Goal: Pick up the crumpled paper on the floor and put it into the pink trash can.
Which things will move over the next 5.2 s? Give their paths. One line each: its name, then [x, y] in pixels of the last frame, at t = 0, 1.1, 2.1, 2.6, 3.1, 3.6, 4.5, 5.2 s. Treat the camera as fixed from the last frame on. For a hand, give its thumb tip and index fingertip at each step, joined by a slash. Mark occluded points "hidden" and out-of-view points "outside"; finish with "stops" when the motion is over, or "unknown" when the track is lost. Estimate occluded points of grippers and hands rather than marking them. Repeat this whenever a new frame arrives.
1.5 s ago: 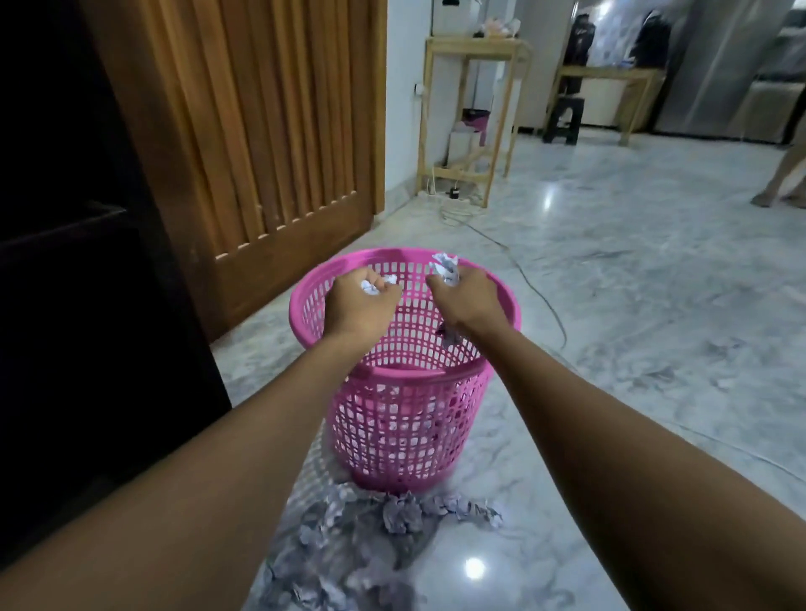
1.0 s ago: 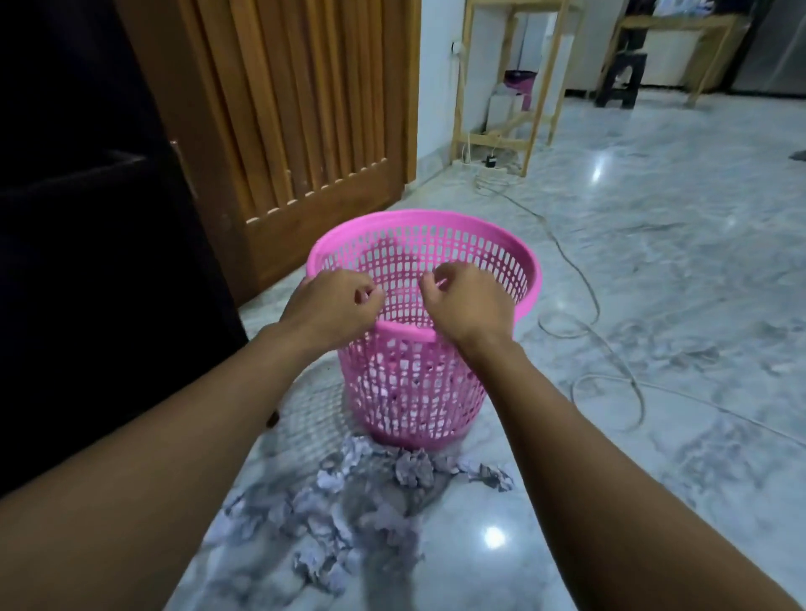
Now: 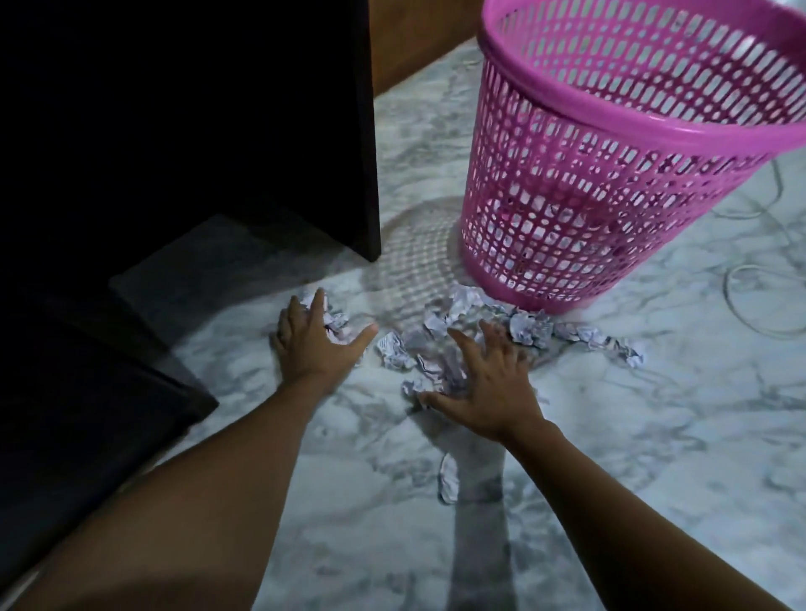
bunch of crumpled white paper: [330, 319] [373, 343] [370, 332] [376, 343] [380, 334] [375, 332] [424, 409] [447, 421]
bunch of crumpled white paper: [431, 382] [445, 357] [432, 352] [438, 344] [431, 354] [419, 369] [462, 385] [550, 335]
left hand: [373, 326]/[322, 292] [390, 336]/[369, 306] [377, 336]/[391, 335] [398, 344]/[391, 337] [379, 342]/[384, 320] [382, 329]/[383, 328] [429, 409]/[434, 406] [457, 441]/[455, 441]
right hand: [425, 393]/[453, 323] [433, 356]/[431, 351] [404, 363]/[408, 340] [419, 349]/[427, 335] [413, 352]/[408, 340] [410, 366]/[419, 363] [450, 386]/[463, 378] [535, 338]/[546, 319]

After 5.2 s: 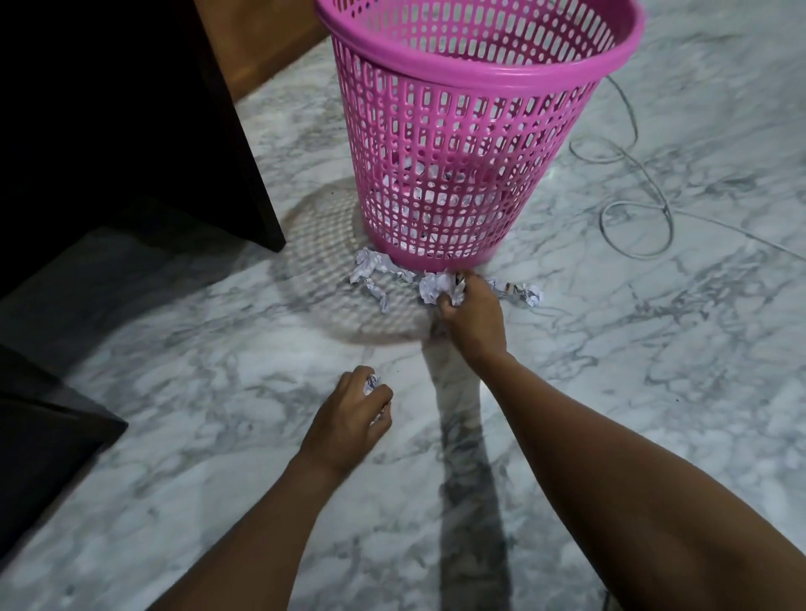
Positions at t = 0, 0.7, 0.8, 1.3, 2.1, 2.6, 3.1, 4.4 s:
bunch of crumpled white paper: [371, 388] [386, 277] [384, 284] [383, 277] [381, 275] [381, 276] [385, 281] [357, 383]
bunch of crumpled white paper: [453, 290] [427, 295] [428, 296] [426, 296] [510, 277] [491, 280] [474, 279] [452, 318]
left hand: [384, 405]/[381, 405] [401, 283]/[394, 278] [397, 288]/[388, 278] [406, 278]/[395, 259] [388, 277]/[380, 270] [392, 276]/[374, 268] [394, 279]/[387, 284] [363, 375]/[360, 372]
right hand: [440, 295]/[448, 276] [410, 291]/[422, 281] [412, 293]/[426, 281] [412, 297]/[427, 285] [494, 284]/[516, 272] [480, 282]/[504, 265] [461, 277]/[476, 267] [436, 330]/[445, 314]

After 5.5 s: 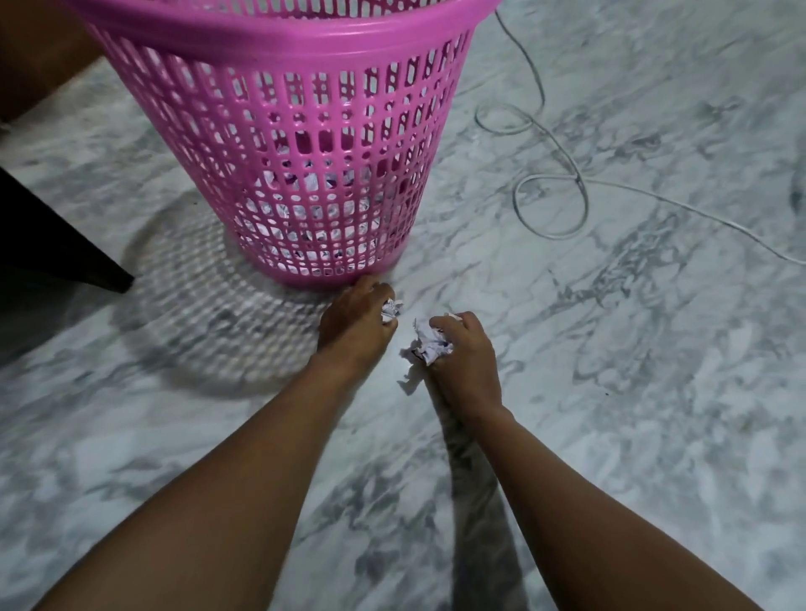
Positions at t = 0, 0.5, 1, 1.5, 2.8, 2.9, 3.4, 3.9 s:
pink plastic trash can: [306, 126] [306, 126] [306, 126] [306, 126] [275, 178] [239, 210] outside outside
bunch of crumpled white paper: [390, 310] [383, 304] [430, 81] outside hidden hidden hidden hidden
bunch of crumpled white paper: [429, 341] [481, 309] [598, 78] outside hidden hidden hidden hidden
left hand: [393, 314]/[391, 302] [392, 316]/[387, 313] [455, 121]/[460, 90] outside outside outside unknown
right hand: [405, 352]/[423, 332] [454, 311]/[461, 312] [549, 36]/[576, 47] outside outside outside [45, 31]/[156, 98] outside

